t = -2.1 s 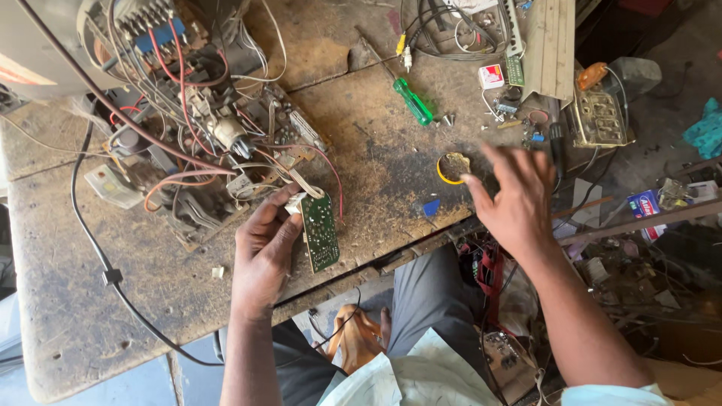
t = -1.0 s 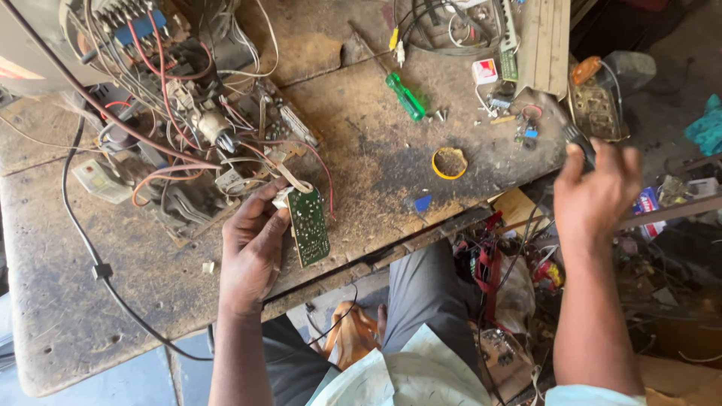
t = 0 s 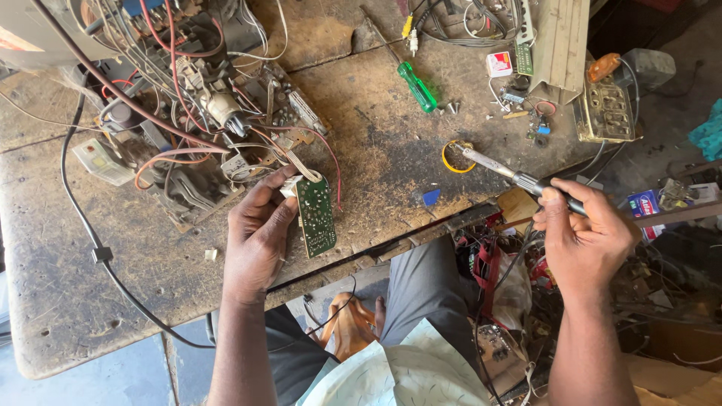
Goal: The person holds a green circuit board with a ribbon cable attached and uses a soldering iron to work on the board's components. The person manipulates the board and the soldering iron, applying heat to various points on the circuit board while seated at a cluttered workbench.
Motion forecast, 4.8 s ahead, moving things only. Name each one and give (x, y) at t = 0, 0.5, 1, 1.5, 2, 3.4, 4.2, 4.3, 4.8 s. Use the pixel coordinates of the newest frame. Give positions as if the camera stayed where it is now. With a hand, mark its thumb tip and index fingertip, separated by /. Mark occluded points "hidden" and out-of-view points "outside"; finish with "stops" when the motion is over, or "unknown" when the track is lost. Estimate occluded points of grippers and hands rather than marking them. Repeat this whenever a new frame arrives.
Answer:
soldering iron: (527, 182) (535, 182) (530, 202) (494, 204) (413, 217) (408, 217) (410, 202) (409, 201) (406, 194)
left hand: (294, 200)/(295, 172) (296, 199)/(295, 170) (294, 202)/(295, 173) (295, 202)/(293, 169) (293, 212)/(294, 181) (298, 216)/(301, 185) stops
right hand: (551, 195)/(557, 181) (570, 193)/(569, 187) (571, 206)/(549, 208) (534, 217)/(528, 208) (451, 230)/(450, 221) (446, 224)/(441, 216) (448, 203)/(449, 196) (446, 202)/(448, 194) (444, 191)/(440, 179)

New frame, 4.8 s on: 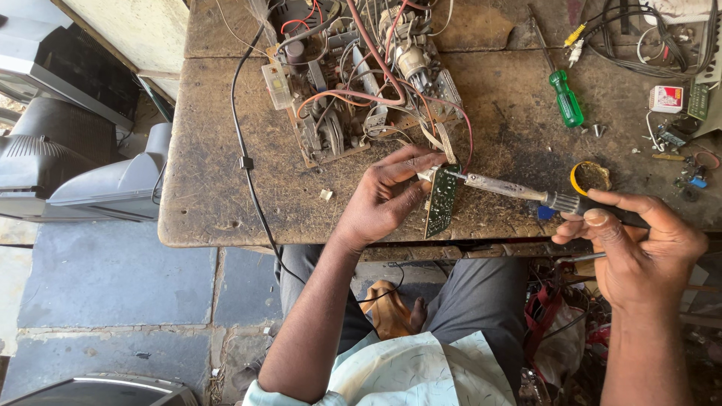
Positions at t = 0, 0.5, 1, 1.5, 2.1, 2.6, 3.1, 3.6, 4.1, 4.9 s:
soldering iron: (551, 200) (542, 206) (567, 216) (602, 240) (542, 230) (537, 229) (537, 230) (527, 237) (526, 235) (528, 222)
left hand: (430, 189)/(445, 158) (426, 189)/(443, 159) (428, 190)/(418, 142) (429, 186)/(427, 163) (433, 192)/(437, 158) stops
right hand: (593, 211)/(591, 199) (581, 219)/(577, 209) (613, 264)/(604, 245) (635, 269)/(632, 264) (571, 250)/(577, 243) (566, 251)/(575, 244) (565, 253)/(573, 247) (548, 266)/(565, 257) (550, 271)/(564, 253) (561, 258)/(568, 235)

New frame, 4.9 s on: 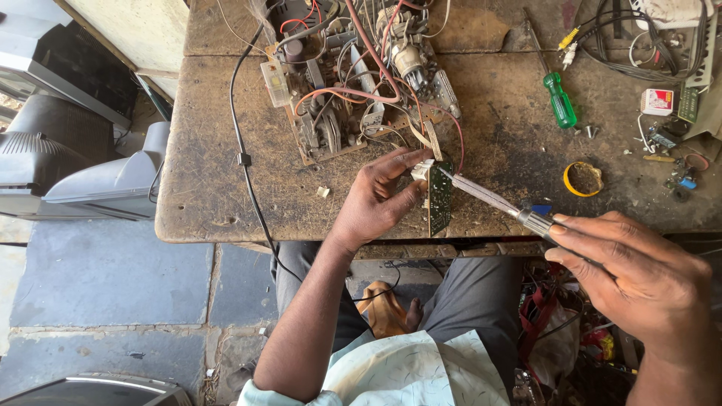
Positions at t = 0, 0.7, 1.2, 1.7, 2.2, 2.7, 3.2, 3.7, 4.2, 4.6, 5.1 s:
soldering iron: (522, 215) (522, 215) (526, 212) (520, 213) (524, 210) (520, 213) (512, 217) (510, 224) (524, 219) (528, 219) (530, 214)
left hand: (426, 187)/(434, 154) (427, 186)/(432, 157) (423, 185)/(431, 158) (419, 183)/(428, 158) (427, 178)/(433, 148) (419, 180)/(431, 153) (417, 184)/(423, 162) (418, 185)/(420, 167) (433, 183)/(440, 155) stops
right hand: (554, 251)/(561, 227) (552, 253)/(556, 229) (555, 248)/(559, 221) (550, 248)/(553, 220) (549, 244)/(557, 217) (545, 249)/(553, 222) (540, 250)/(546, 222) (533, 257)/(542, 232) (546, 246)/(561, 225) (549, 250)/(560, 229) (558, 243)/(561, 228)

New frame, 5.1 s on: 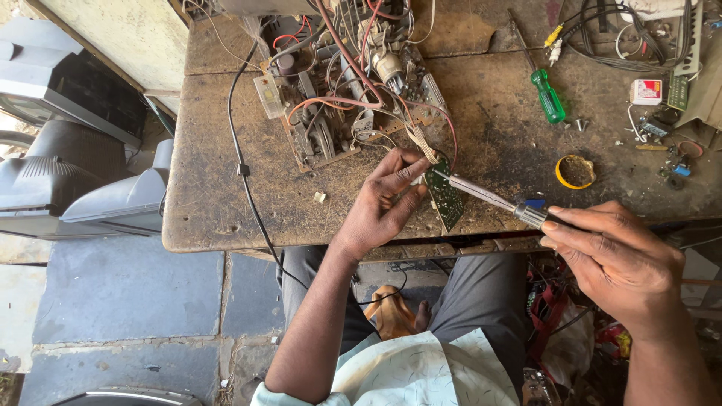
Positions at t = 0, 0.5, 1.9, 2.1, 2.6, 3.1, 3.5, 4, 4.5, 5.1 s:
green circuit board with ribbon cable: (443, 194) (439, 198) (432, 206) (430, 205) (437, 196) stops
soldering iron: (520, 211) (520, 209) (506, 217) (505, 216) (562, 218) (544, 192) (542, 180) (543, 168) (538, 151) (534, 139)
left hand: (426, 192)/(434, 158) (425, 191)/(428, 169) (411, 194)/(413, 171) (411, 193)/(413, 173) (412, 194)/(420, 165) (413, 192)/(422, 162) stops
right hand: (549, 238)/(550, 223) (546, 235)/(552, 217) (530, 244)/(536, 223) (530, 245)/(536, 226) (602, 231)/(598, 224) (587, 196)/(580, 194) (583, 182)/(578, 179) (585, 168)/(578, 163) (578, 143)/(568, 137) (569, 127)/(560, 121)

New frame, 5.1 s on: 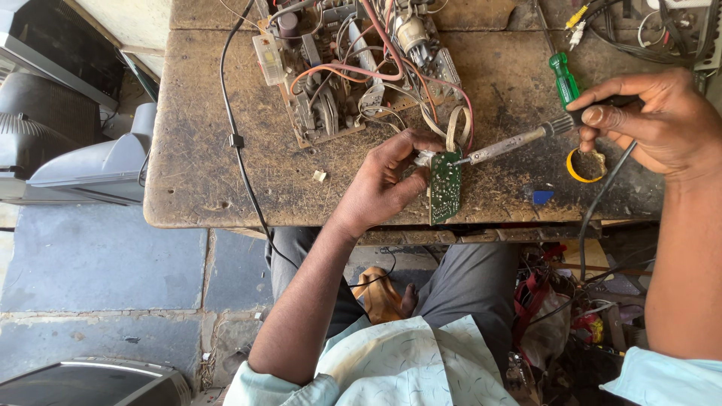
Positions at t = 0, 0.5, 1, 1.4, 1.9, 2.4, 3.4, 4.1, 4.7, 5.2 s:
green circuit board with ribbon cable: (446, 187) (444, 186) (443, 188) (443, 191) (443, 193) (443, 192) (450, 184) (442, 198) (476, 147) (465, 165)
soldering iron: (549, 129) (547, 117) (546, 121) (543, 121) (552, 141) (551, 148) (542, 176) (524, 206) (590, 206) (631, 216)
left hand: (421, 178)/(440, 149) (419, 177)/(442, 147) (420, 178)/(440, 148) (423, 178)/(441, 151) (420, 180)/(439, 153) (421, 179)/(439, 153) (421, 179)/(433, 161) (429, 168)/(424, 168) (440, 143)/(439, 135) (427, 185)/(427, 177)
right hand: (588, 118)/(579, 112) (588, 95)/(582, 91) (588, 96)/(583, 89) (585, 87)/(579, 86) (593, 126)/(590, 117) (592, 142)/(588, 125) (582, 183)/(580, 165) (553, 218)/(561, 197) (626, 232)/(648, 219) (666, 257)/(678, 247)

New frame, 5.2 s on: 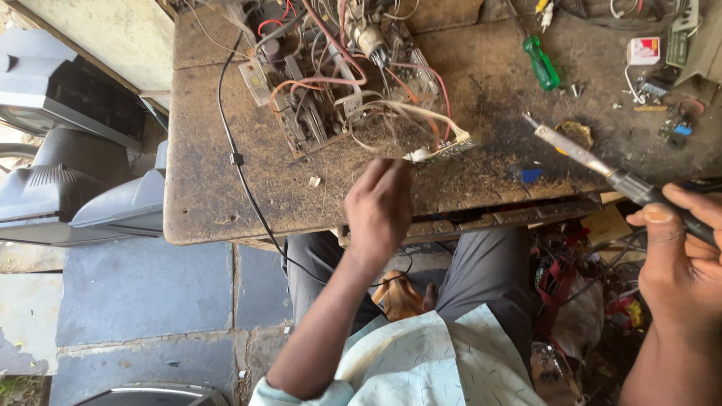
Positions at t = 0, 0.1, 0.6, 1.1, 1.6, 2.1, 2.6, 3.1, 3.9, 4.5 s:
green circuit board with ribbon cable: (442, 151) (439, 150) (444, 134) (444, 141) (445, 140) (440, 137) (434, 138) (431, 139) (433, 138) (437, 136)
soldering iron: (618, 180) (623, 176) (558, 214) (527, 210) (513, 206) (509, 205) stops
right hand: (658, 217)/(669, 205) (663, 217)/(673, 205) (601, 233)/(597, 227) (566, 226)/(560, 219) (550, 220)/(543, 214) (545, 217)/(538, 214) (541, 215)/(537, 206) stops

